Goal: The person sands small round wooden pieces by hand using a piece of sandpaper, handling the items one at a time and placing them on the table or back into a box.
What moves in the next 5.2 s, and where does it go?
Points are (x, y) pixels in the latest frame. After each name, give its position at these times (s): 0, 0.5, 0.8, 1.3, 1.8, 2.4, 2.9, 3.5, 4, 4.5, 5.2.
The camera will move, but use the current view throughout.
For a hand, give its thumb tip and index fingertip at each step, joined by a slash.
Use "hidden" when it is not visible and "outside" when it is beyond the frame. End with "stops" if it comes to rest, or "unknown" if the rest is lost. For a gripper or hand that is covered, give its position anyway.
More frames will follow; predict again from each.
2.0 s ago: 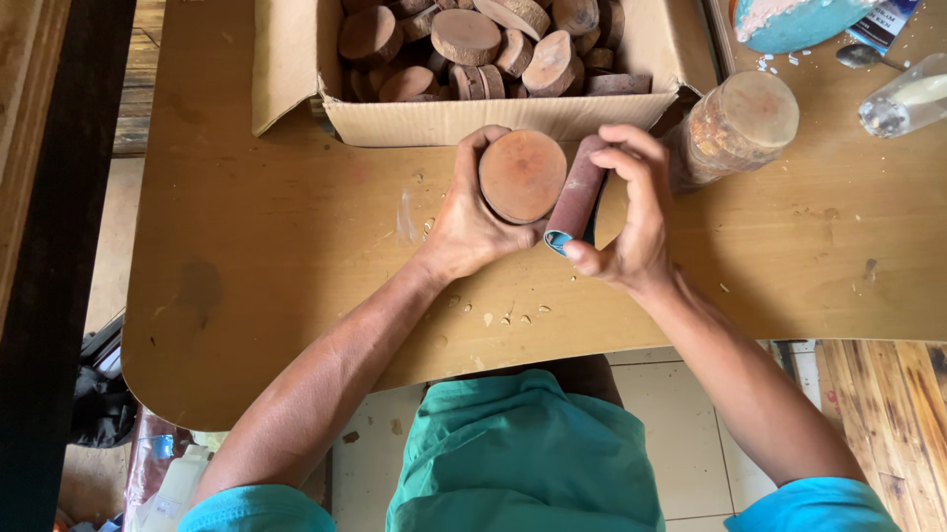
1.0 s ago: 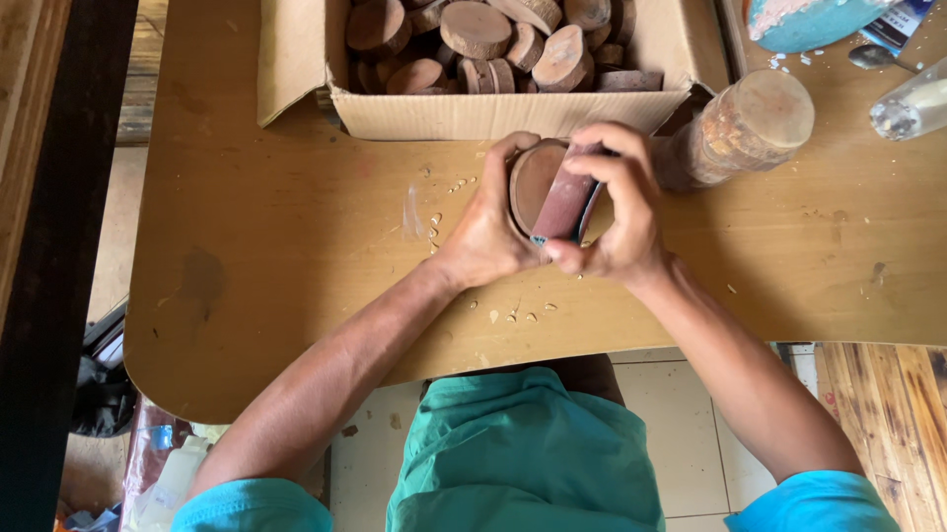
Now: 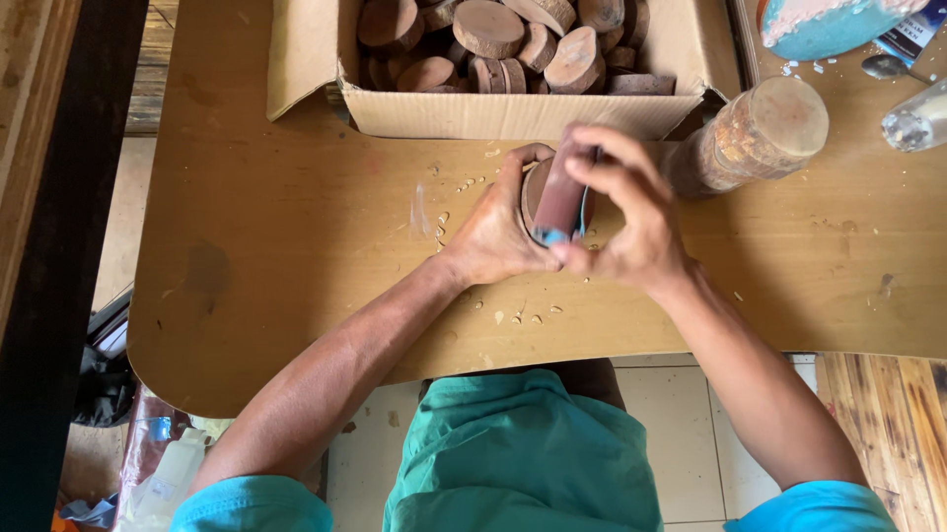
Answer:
maroon sandpaper roll: (564, 188) (568, 166) (550, 213) (555, 192) (548, 189) (566, 160) (591, 127) (553, 169) (550, 165) (562, 153) (575, 110)
left hand: (574, 255)/(552, 155) (572, 258)/(552, 158) (569, 258)/(551, 159) (569, 262)/(551, 160) (567, 262)/(556, 150) (557, 257)/(551, 155) (557, 253)/(552, 155) (559, 244)/(551, 146) (563, 246)/(551, 147) (551, 257)/(548, 148) (562, 257)/(542, 150)
right hand: (547, 245)/(567, 163) (551, 216)/(574, 146) (538, 284)/(570, 189) (542, 254)/(585, 181) (536, 253)/(569, 182) (550, 216)/(592, 154) (578, 175)/(619, 124) (533, 225)/(574, 161) (538, 232)/(579, 159) (548, 217)/(590, 148) (549, 165)/(601, 112)

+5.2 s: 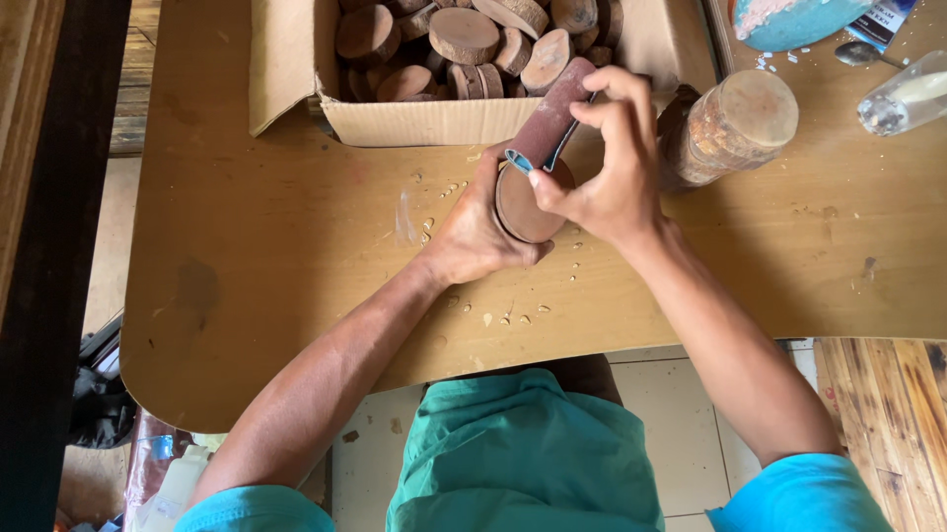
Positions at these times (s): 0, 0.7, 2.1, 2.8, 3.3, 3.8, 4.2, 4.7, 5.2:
maroon sandpaper roll: (552, 115) (537, 208) (542, 171) (545, 179) (539, 178) (556, 167) (568, 195) (570, 167) (584, 165)
right hand: (530, 170)/(577, 116) (532, 273)/(549, 199) (533, 223)/(555, 153) (532, 220)/(550, 161) (526, 224)/(544, 154) (536, 207)/(558, 150) (551, 240)/(574, 180) (548, 204)/(571, 150) (564, 201)/(591, 144)

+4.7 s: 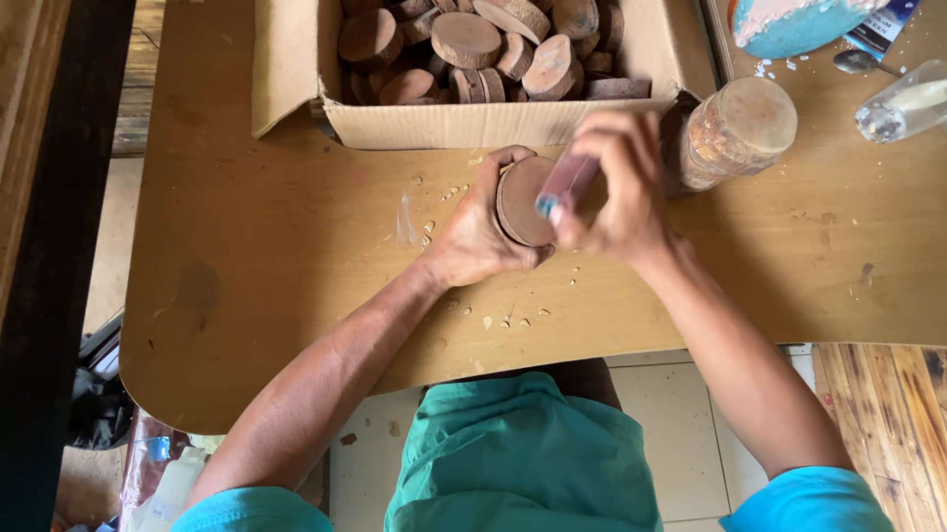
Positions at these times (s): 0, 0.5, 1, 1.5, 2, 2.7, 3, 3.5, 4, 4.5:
maroon sandpaper roll: (571, 171) (585, 169) (585, 168) (584, 164) (576, 163) (546, 205) (541, 190) (526, 207) (541, 193) (540, 194)
right hand: (549, 208)/(572, 155) (565, 205)/(592, 149) (563, 198)/(592, 146) (561, 195)/(592, 144) (548, 191)/(585, 143) (523, 260)/(546, 192) (521, 228)/(543, 169) (503, 249)/(519, 185) (514, 226)/(540, 165) (509, 215)/(540, 165)

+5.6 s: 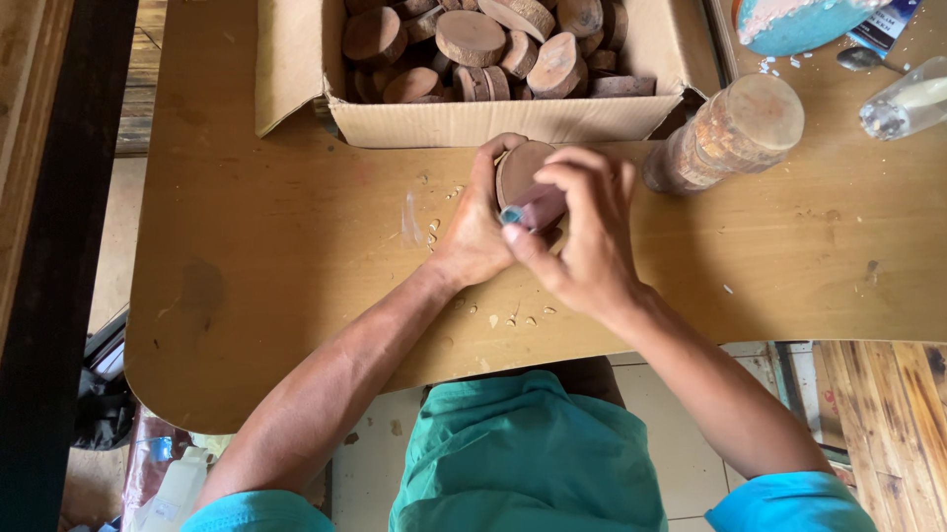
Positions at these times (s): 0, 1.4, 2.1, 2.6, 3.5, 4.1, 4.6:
round wooden disc: (533, 183) (526, 182) (526, 186) (528, 191) (513, 210) (515, 211) (525, 222)
maroon sandpaper roll: (539, 207) (554, 192) (552, 186) (571, 188) (522, 231) (536, 194) (536, 184)
left hand: (553, 238)/(520, 145) (556, 232)/(516, 138) (560, 238)/(521, 142) (551, 251)/(528, 153) (491, 164)/(528, 178) (502, 161)/(536, 190) (513, 175)/(546, 209)
right hand: (508, 227)/(538, 179) (523, 212)/(552, 169) (525, 221)/(546, 166) (552, 231)/(563, 171) (499, 298)/(516, 224) (513, 234)/(532, 170) (512, 230)/(536, 169)

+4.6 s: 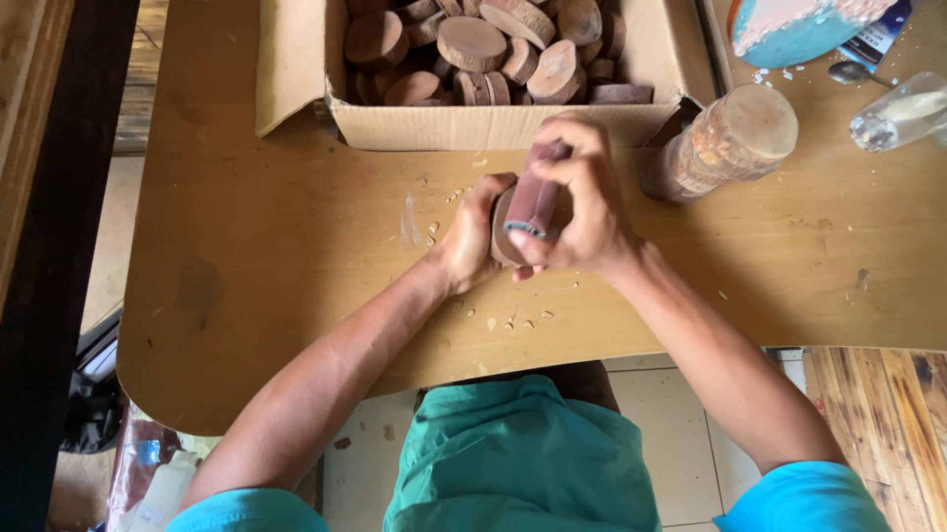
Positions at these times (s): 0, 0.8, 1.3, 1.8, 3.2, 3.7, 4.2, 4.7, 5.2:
round wooden disc: (527, 225) (514, 226) (514, 220) (514, 221) (510, 221) (507, 215) stops
maroon sandpaper roll: (539, 186) (507, 251) (501, 241) (506, 246) (497, 256) (502, 246) (500, 244) (539, 185) (520, 195)
left hand: (515, 178)/(548, 211) (509, 183)/(525, 195) (504, 184)/(521, 192) (508, 181)/(533, 181) (511, 183)/(527, 190) (498, 172)/(519, 180) (493, 172)/(518, 172) (492, 172)/(525, 171) (504, 166)/(538, 161)
right hand: (514, 232)/(538, 172) (478, 317)/(494, 253) (473, 305)/(489, 243) (482, 315)/(490, 247) (474, 323)/(479, 264) (478, 304)/(488, 248) (480, 313)/(487, 238) (521, 241)/(542, 180) (499, 252)/(520, 194)

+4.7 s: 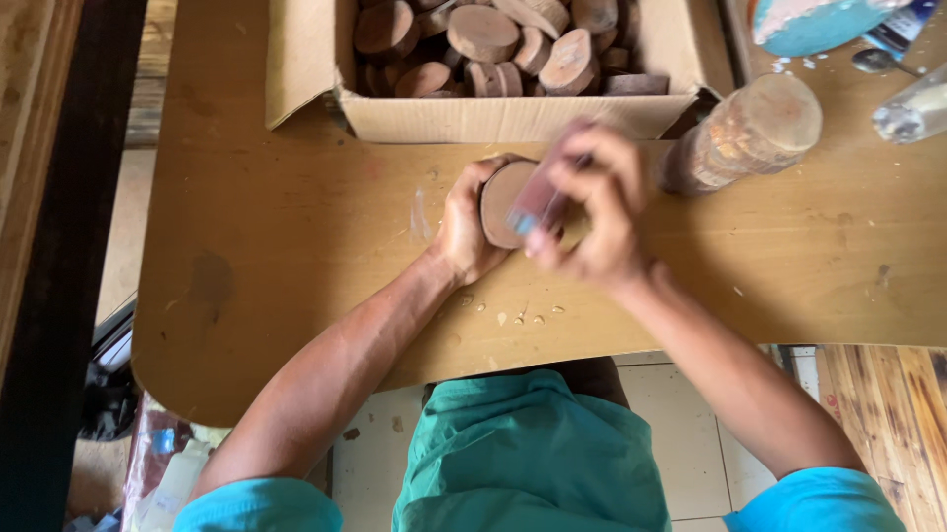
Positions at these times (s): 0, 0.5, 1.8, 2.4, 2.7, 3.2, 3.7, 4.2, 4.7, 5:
maroon sandpaper roll: (550, 179) (531, 189) (535, 145) (509, 196) (547, 147) (564, 160) (559, 180) (555, 198) (547, 197) (579, 152)
left hand: (503, 165)/(536, 164) (515, 160)/(549, 155) (507, 171)/(534, 183) (503, 170)/(529, 183) (506, 167)/(538, 175) (499, 164)/(534, 166) (496, 167)/(533, 166) (494, 166)/(530, 166) (499, 167)/(534, 163) (502, 166)/(539, 167)
right hand: (532, 236)/(553, 174) (510, 247)/(531, 188) (520, 199)/(541, 140) (496, 259)/(512, 200) (529, 194)/(556, 142) (544, 206)/(572, 158) (542, 228)/(564, 180) (538, 252)/(560, 200) (524, 243)/(552, 198) (562, 184)/(590, 151)

